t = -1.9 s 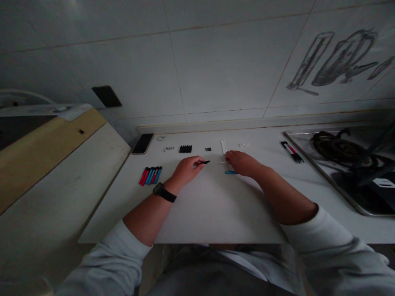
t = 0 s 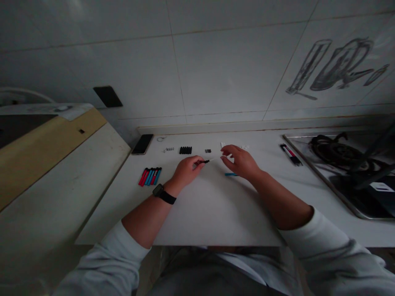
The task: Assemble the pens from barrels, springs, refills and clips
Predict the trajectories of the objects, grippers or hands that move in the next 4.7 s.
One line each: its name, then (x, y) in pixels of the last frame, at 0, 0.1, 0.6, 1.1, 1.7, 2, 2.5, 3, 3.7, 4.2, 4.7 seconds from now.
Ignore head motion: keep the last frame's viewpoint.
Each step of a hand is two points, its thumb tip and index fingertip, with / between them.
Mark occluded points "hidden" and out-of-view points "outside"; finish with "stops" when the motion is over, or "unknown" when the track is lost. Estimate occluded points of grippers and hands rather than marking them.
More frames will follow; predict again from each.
blue pen barrel with black clip: (231, 174) (231, 174) (229, 166) (228, 155) (223, 162) (220, 165) (220, 166) (219, 165) stops
right hand: (223, 157)/(221, 152) (226, 154)/(226, 153) (225, 169)/(224, 168) (222, 156)/(222, 156) (219, 163)/(217, 162) (216, 166)/(215, 165) (215, 167)/(213, 166) (215, 165)/(213, 165) stops

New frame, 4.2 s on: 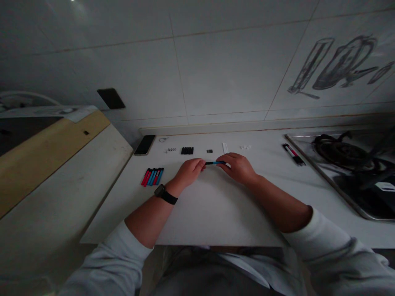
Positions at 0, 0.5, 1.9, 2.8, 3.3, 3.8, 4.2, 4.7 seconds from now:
blue pen barrel with black clip: (220, 163) (220, 163) (220, 158) (240, 145) (240, 146) (237, 149) (251, 141) (308, 128)
black pen grip section: (209, 164) (208, 163) (206, 160) (235, 157) (236, 158) (233, 160) (244, 152) (295, 135)
left hand: (205, 163)/(205, 167) (207, 166)/(206, 164) (204, 163)/(203, 162) (210, 167)/(211, 170) (211, 169)/(211, 173) stops
right hand: (218, 164)/(216, 163) (219, 164)/(217, 163) (220, 160)/(220, 157) (241, 140)/(244, 134) (241, 139)/(244, 134) (237, 143)/(240, 138) (254, 133)/(258, 128) (314, 122)/(323, 119)

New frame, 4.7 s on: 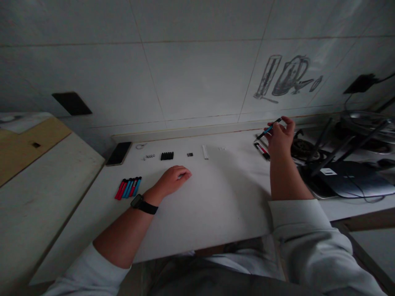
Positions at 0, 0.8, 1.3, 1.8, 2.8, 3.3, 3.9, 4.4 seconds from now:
blue pen barrel with black clip: (271, 128) (257, 141) (252, 146) hidden hidden (257, 149) stops
black pen grip section: (262, 135) hidden hidden hidden hidden (263, 157) stops
left hand: (191, 174)/(192, 177) (191, 174)/(192, 178) (191, 175)/(192, 178) (191, 175)/(192, 178) (192, 176)/(193, 178) (191, 175)/(186, 182) (138, 169)/(133, 170) (139, 184)/(134, 183)
right hand: (274, 123)/(281, 120) (251, 147)/(251, 146) (258, 147)/(259, 148) unknown

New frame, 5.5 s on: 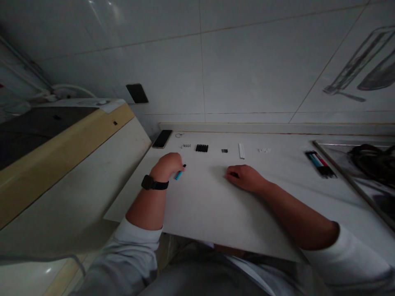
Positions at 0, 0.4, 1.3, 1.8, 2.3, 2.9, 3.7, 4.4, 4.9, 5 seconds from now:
blue pen barrel with black clip: (180, 172) (200, 169) (221, 161) (220, 160) (218, 158) (218, 159) (219, 161) (220, 160) (224, 164) (225, 165)
small white click mechanism piece: hidden hidden hidden hidden hidden hidden hidden (274, 142) (231, 161) (231, 162)
left hand: (183, 170)/(180, 171) (200, 174)/(198, 172) (224, 165)/(222, 163) (223, 163)/(222, 161) (221, 160)/(220, 159) (219, 162)/(219, 160) (220, 163)/(220, 162) (220, 164)/(221, 163) (222, 168)/(226, 166) (222, 168)/(227, 167)
right hand: (227, 176)/(230, 179) (227, 176)/(229, 179) (226, 171)/(225, 172) (226, 170)/(226, 173) (228, 167)/(226, 170) (271, 152)/(270, 149) (271, 152)/(270, 149) (274, 144)/(273, 143) (233, 162)/(232, 162) (233, 162)/(231, 161)

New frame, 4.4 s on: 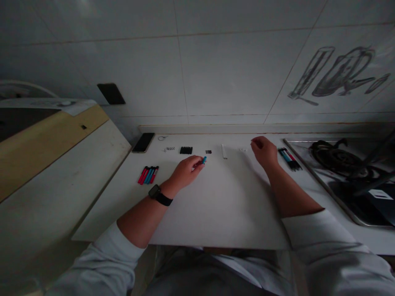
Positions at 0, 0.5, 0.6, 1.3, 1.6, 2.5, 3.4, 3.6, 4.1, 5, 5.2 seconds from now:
blue pen barrel with black clip: (204, 161) (207, 165) (208, 166) (209, 168) (210, 167) (212, 167) (220, 160) (223, 171) (227, 179) stops
small white click mechanism piece: (252, 141) (214, 162) (214, 163) hidden hidden hidden hidden hidden hidden hidden hidden
left hand: (204, 166)/(205, 164) (206, 169)/(210, 167) (206, 169)/(211, 167) (207, 172)/(213, 170) (207, 172)/(212, 169) (206, 173)/(207, 173) (184, 153)/(184, 152) (165, 147)/(165, 142) (164, 153)/(166, 149) (178, 161)/(177, 161) (177, 159)/(178, 159)
right hand: (252, 143)/(251, 142) (216, 162)/(215, 162) (216, 163)/(214, 162) (214, 167)/(212, 168) (213, 168)/(212, 166) (213, 166)/(213, 164) (219, 163)/(217, 161) (224, 174)/(223, 173) (229, 181)/(229, 178) unknown

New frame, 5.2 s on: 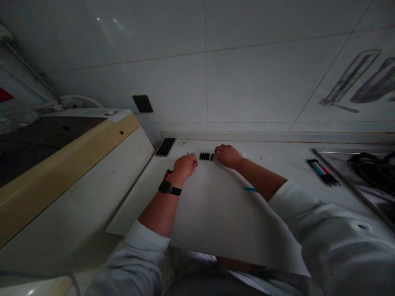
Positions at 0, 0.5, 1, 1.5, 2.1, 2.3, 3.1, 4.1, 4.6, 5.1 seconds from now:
black pen grip section: (212, 157) (216, 154) (240, 161) (238, 168) (237, 170) (237, 171) (237, 170) (237, 171) (236, 173) (233, 173)
silver pen tip: hidden (198, 157) (226, 159) (228, 167) (227, 169) (226, 170) (227, 170) (227, 170) (226, 173) hidden
left hand: (197, 164)/(197, 165) (199, 159)/(201, 159) (224, 161)/(223, 159) (227, 169)/(226, 167) (227, 168)/(226, 172) (227, 168)/(226, 174) (227, 171)/(227, 170) (227, 171)/(227, 171) (229, 178)/(230, 171) (229, 173)/(229, 174)
right hand: (218, 157)/(213, 156) (218, 155)/(216, 154) (241, 164)/(236, 160) (239, 171)/(236, 169) (239, 172)/(235, 170) (239, 173)/(235, 171) (237, 174)/(235, 172) (236, 175)/(235, 173) (237, 175)/(234, 175) (278, 149)/(275, 148)

